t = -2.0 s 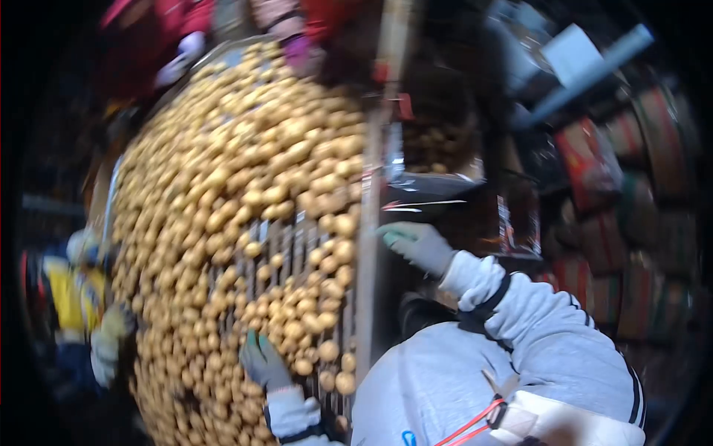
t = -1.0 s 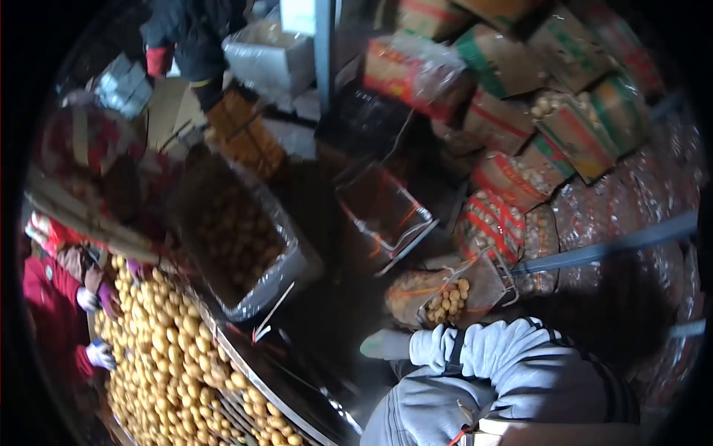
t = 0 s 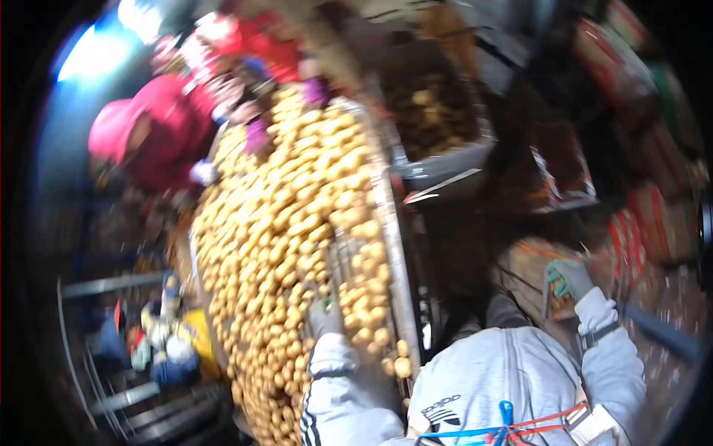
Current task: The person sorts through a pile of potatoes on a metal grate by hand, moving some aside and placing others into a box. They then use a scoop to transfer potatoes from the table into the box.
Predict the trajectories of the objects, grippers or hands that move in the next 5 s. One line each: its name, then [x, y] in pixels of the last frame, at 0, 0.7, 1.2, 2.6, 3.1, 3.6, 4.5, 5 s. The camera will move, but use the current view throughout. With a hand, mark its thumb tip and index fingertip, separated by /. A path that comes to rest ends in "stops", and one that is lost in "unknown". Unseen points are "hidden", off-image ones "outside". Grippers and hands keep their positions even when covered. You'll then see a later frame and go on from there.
left hand: [332, 300]/[326, 300] [338, 324]/[324, 325] [338, 363]/[325, 366] [397, 394]/[388, 389] [406, 367]/[401, 360] [411, 391]/[407, 387] [427, 385]/[411, 378] [415, 386]/[402, 376]
right hand: [554, 266]/[548, 271] [360, 309]/[365, 309] [355, 320]/[363, 319] [363, 341]/[370, 326] [355, 327]/[356, 310] [339, 287]/[351, 289] [569, 294]/[562, 291] [564, 333]/[553, 328]

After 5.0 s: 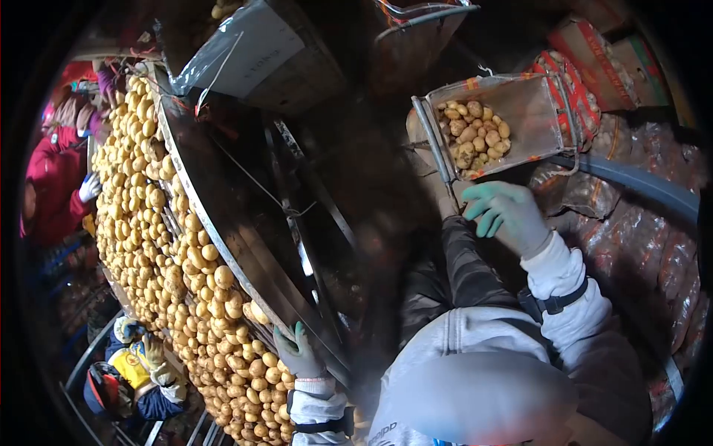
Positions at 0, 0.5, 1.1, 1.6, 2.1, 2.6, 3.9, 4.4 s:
metal scoop: hidden hidden hidden hidden hidden hidden [149, 188] [100, 194]
left hand: [298, 330]/[280, 320] [367, 264]/[348, 245] [310, 186]/[310, 190] [289, 174]/[291, 176] [286, 170]/[289, 172] [300, 182]/[304, 184] [302, 298]/[300, 265] [170, 298]/[168, 293]
right hand: [488, 197]/[468, 194] [554, 103]/[553, 86] [586, 123]/[583, 113] [577, 117]/[581, 112] [569, 116]/[575, 115] [568, 110]/[573, 111] [225, 255]/[243, 263] [114, 176]/[126, 168]

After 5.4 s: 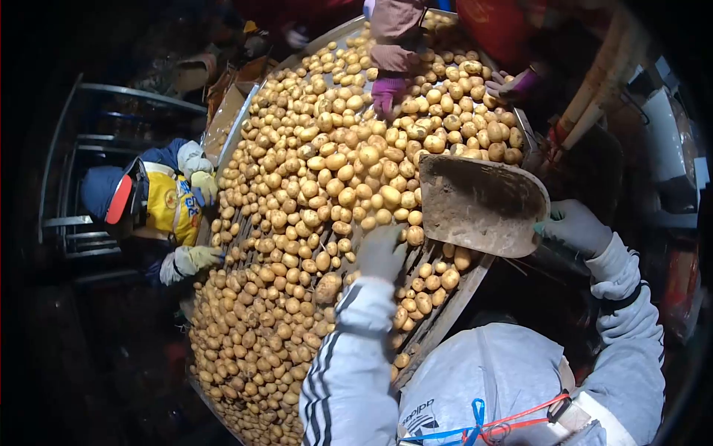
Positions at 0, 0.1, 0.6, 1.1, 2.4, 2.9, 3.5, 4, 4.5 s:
metal scoop: [482, 206] [480, 203] [368, 217] [370, 217] [376, 256] [379, 264] [373, 233] [384, 252] [371, 252]
left hand: [402, 248]/[397, 233] [406, 248]/[402, 234] [383, 294]/[379, 287] [350, 257]/[334, 245] [342, 298]/[341, 283] [339, 354]/[323, 350] [349, 359]/[344, 356] [340, 356]/[335, 353] [337, 353]/[337, 348]
right hand: [540, 230]/[538, 227] [540, 224]/[539, 221] [419, 203]/[429, 191] [403, 196]/[414, 184] [392, 223]/[404, 214] [397, 229]/[410, 220] [391, 198]/[405, 187] [397, 212]/[411, 202] [384, 216]/[395, 205]

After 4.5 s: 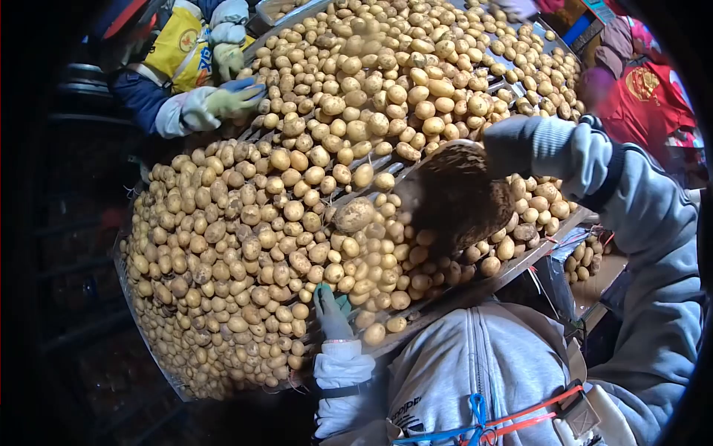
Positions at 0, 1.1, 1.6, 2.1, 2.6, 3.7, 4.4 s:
metal scoop: [457, 197] [462, 213] [478, 201] [473, 203] [462, 207] [506, 210] [487, 204]
scoopful of small potatoes: [384, 254] [429, 221] [452, 208] [446, 210] [485, 211] [512, 213] [492, 207]
large yellow potato: hidden hidden hidden hidden [498, 238] [533, 244] [523, 223]
left hand: [326, 290]/[319, 283] [426, 232]/[406, 215] [368, 249]/[349, 232] [413, 225]/[400, 198] [481, 220]/[477, 190] [428, 233]/[426, 222] [420, 270]/[418, 263]
right hand: [500, 172]/[512, 168] [498, 202]/[513, 204] [518, 185]/[533, 185] [516, 196]/[529, 197] [517, 215]/[525, 218] [554, 232]/[554, 236] [544, 200]/[550, 201]

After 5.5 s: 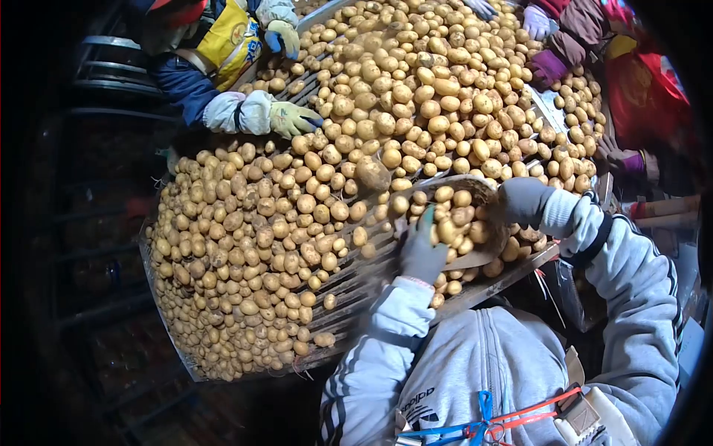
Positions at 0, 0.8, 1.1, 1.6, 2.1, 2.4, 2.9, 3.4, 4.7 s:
metal scoop: [449, 221] [443, 228] [446, 230] [459, 236] [487, 235] [485, 228] [477, 239] [476, 249] [471, 258]
scoopful of small potatoes: [455, 221] [439, 228] [450, 229] [475, 234] [486, 228] [489, 221] [474, 230] [484, 246] [480, 261]
large yellow potato: [480, 232] [478, 241] [476, 247] [482, 261] [509, 250] [520, 253] [507, 255] hidden hidden
left hand: [440, 246]/[427, 206] [393, 226]/[390, 210] [422, 232]/[418, 210] [477, 233]/[476, 209] [500, 277]/[520, 242] [521, 267]/[534, 236] [512, 269]/[517, 230] [479, 237]/[473, 211] [482, 234]/[477, 211]
right hand: [490, 217]/[512, 214] [488, 226]/[502, 224] [492, 234]/[502, 234] [503, 252]/[508, 255] [523, 264]/[524, 278] [522, 261]/[521, 274] [513, 270]/[516, 286] [510, 273]/[516, 289] [504, 281]/[507, 292]

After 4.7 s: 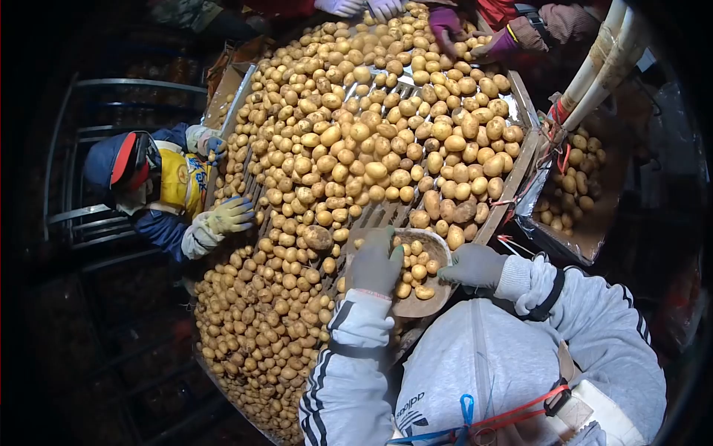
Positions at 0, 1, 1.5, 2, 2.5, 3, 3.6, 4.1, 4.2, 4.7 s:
metal scoop: [403, 271] [408, 269] [398, 262] [401, 265] [399, 274] [399, 283] [435, 271] [503, 266] [535, 261] [667, 228]
scoopful of small potatoes: [413, 269] [412, 267] [396, 258] [399, 264] [401, 275] [402, 283] [440, 271] [509, 268] [539, 266] [668, 227]
small yellow potato: hidden hidden hidden hidden [312, 250] [328, 269] hidden hidden hidden hidden
left hand: [399, 247]/[388, 230] [389, 242]/[375, 238] [423, 268]/[418, 255] [372, 281]/[361, 262] [317, 265]/[321, 252] [336, 279]/[329, 263] [433, 298]/[431, 283] [365, 234]/[336, 208] [392, 233]/[372, 207] [491, 250]/[485, 214]
right hand: [442, 276]/[461, 279] [445, 273]/[463, 274] [444, 267]/[464, 274] [449, 270]/[467, 276] [449, 281]/[462, 290] [446, 302]/[457, 312] [466, 307]/[469, 315] [525, 312]/[520, 328] [549, 313]/[541, 328] [656, 259]/[646, 268]

